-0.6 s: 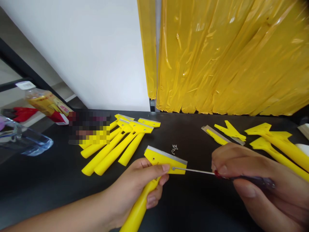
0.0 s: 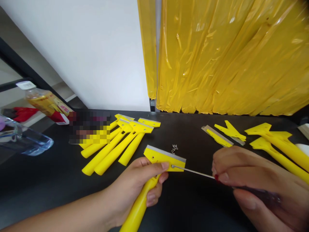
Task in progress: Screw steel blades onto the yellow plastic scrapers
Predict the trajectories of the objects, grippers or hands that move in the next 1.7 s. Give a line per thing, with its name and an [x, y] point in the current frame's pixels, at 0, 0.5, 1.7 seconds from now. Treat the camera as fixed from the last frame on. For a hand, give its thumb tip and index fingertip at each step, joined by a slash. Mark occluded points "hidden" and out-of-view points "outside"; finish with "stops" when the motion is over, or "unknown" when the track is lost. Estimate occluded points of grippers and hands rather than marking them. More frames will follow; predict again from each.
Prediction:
yellow scraper with fitted blade: [148, 186] [148, 188] [151, 198]
dark-handled screwdriver: [222, 179] [220, 182] [200, 190]
small steel screw: [173, 166] [173, 168] [179, 179]
left hand: [168, 161]/[162, 181] [170, 163]/[162, 181] [175, 172]/[166, 194]
right hand: [229, 193]/[222, 186] [226, 192]/[220, 186] [210, 197]/[198, 207]

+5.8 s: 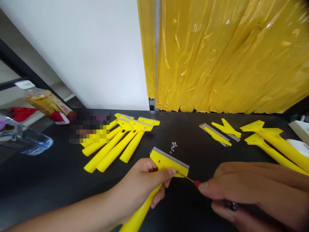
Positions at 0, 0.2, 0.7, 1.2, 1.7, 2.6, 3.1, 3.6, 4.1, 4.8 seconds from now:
yellow scraper with fitted blade: [152, 194] [152, 194] [151, 193] [147, 175] [146, 169] [160, 197] [160, 197] [162, 202] [161, 195] [148, 171]
dark-handled screwdriver: hidden hidden hidden hidden [190, 163] [196, 158] [201, 171] [197, 161] [194, 157] [203, 141]
small steel screw: hidden hidden hidden [168, 150] [168, 143] [196, 188] [197, 191] [197, 199] [195, 186] [174, 148]
left hand: [175, 168]/[167, 188] [174, 168]/[167, 186] [175, 168]/[166, 186] [160, 147]/[161, 159] [156, 140]/[158, 143] [168, 159]/[174, 173] [178, 169]/[176, 177] [180, 175]/[176, 179] [178, 167]/[178, 174] [157, 142]/[160, 146]

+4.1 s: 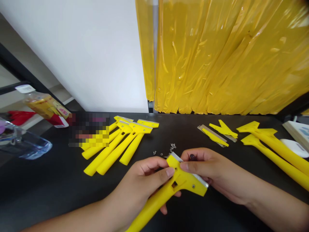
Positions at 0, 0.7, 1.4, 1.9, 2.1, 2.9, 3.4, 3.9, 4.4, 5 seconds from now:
yellow scraper with fitted blade: [162, 196] [148, 172] [146, 169] [146, 169] [147, 169] [154, 183] [157, 189] stops
dark-handled screwdriver: [193, 158] [202, 142] [187, 145] [187, 145] [187, 145] [203, 147] [201, 149] [203, 153] [206, 159] [206, 161]
small steel screw: [194, 186] [173, 150] [170, 144] [170, 144] [171, 145] [180, 167] [186, 176] [187, 177] stops
left hand: [177, 168]/[177, 175] [156, 144]/[160, 148] [153, 139]/[156, 142] [154, 139]/[156, 143] [154, 140]/[156, 143] [166, 153]/[170, 159] [170, 159]/[174, 165] [171, 159]/[172, 165] [170, 161]/[173, 170] [170, 159]/[173, 170]
right hand: [179, 165]/[185, 171] [196, 133]/[190, 137] [185, 138]/[186, 142] [185, 139]/[186, 142] [185, 138]/[186, 142] [206, 142]/[204, 146] [203, 144]/[202, 146] [204, 152]/[204, 153] [205, 160]/[205, 163] [206, 162]/[205, 166]

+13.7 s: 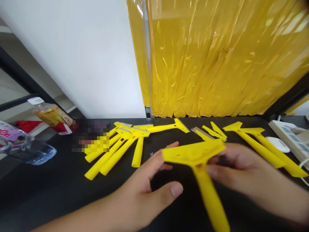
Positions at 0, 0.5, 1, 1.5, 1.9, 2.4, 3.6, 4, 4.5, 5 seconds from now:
dark-handled screwdriver: [216, 159] [207, 136] [205, 145] [206, 148] [206, 144] [204, 147] [203, 143] [198, 143] [191, 161] [188, 170]
yellow scraper handle: [205, 184] [159, 178] [158, 181] [158, 181] [158, 182] [156, 184] [155, 188] [153, 189] [155, 200] [155, 209]
steel blade: [203, 133] [195, 129] [197, 134] [196, 144] [196, 145] [194, 144] [196, 147] [193, 156] [182, 178] [178, 189]
yellow clamp plate: [204, 137] [201, 136] [198, 135] [198, 145] [198, 146] [197, 150] [198, 172] [198, 172] hidden hidden
left hand: [174, 179]/[176, 146] [158, 149]/[170, 169] [162, 154]/[170, 175] [163, 154]/[169, 175] [162, 154]/[168, 172] [163, 159]/[167, 162] [172, 168]/[170, 178] [170, 167]/[169, 175] [174, 177]/[177, 180] [181, 186]/[172, 196]
right hand: [201, 166]/[195, 167] [201, 136]/[196, 133] [202, 143]/[198, 138] [203, 145]/[199, 147] [201, 145]/[200, 142] [199, 150]/[202, 151] [199, 148]/[201, 148] [185, 147]/[190, 153] [175, 169]/[186, 173] [171, 176]/[182, 181]

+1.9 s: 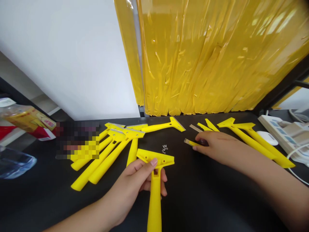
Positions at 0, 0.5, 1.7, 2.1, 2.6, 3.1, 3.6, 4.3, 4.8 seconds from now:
dark-handled screwdriver: [203, 142] [200, 145] [199, 141] [196, 142] [189, 162] [186, 173] [183, 174] [183, 170] [186, 174]
yellow scraper handle: [155, 188] [154, 191] [152, 195] [150, 197] [153, 208] [153, 219] [151, 212] stops
steel blade: [192, 144] [191, 144] [193, 145] [191, 156] [181, 184] [177, 196] [172, 186] stops
yellow clamp plate: [195, 145] [194, 149] [197, 173] [197, 173] hidden hidden hidden hidden hidden
left hand: [158, 157]/[165, 176] [160, 162]/[164, 165] [170, 172]/[167, 182] [168, 170]/[167, 178] [173, 181]/[176, 183] [180, 190]/[171, 201] [174, 182]/[168, 194] [172, 177]/[167, 195] [173, 179]/[167, 193]
right hand: [198, 144]/[197, 140] [196, 149]/[199, 150] [196, 146]/[197, 146] [182, 148]/[188, 154] [173, 172]/[185, 176] [169, 180]/[181, 184] [170, 183]/[175, 188] [169, 175]/[174, 183] [171, 180]/[177, 188]

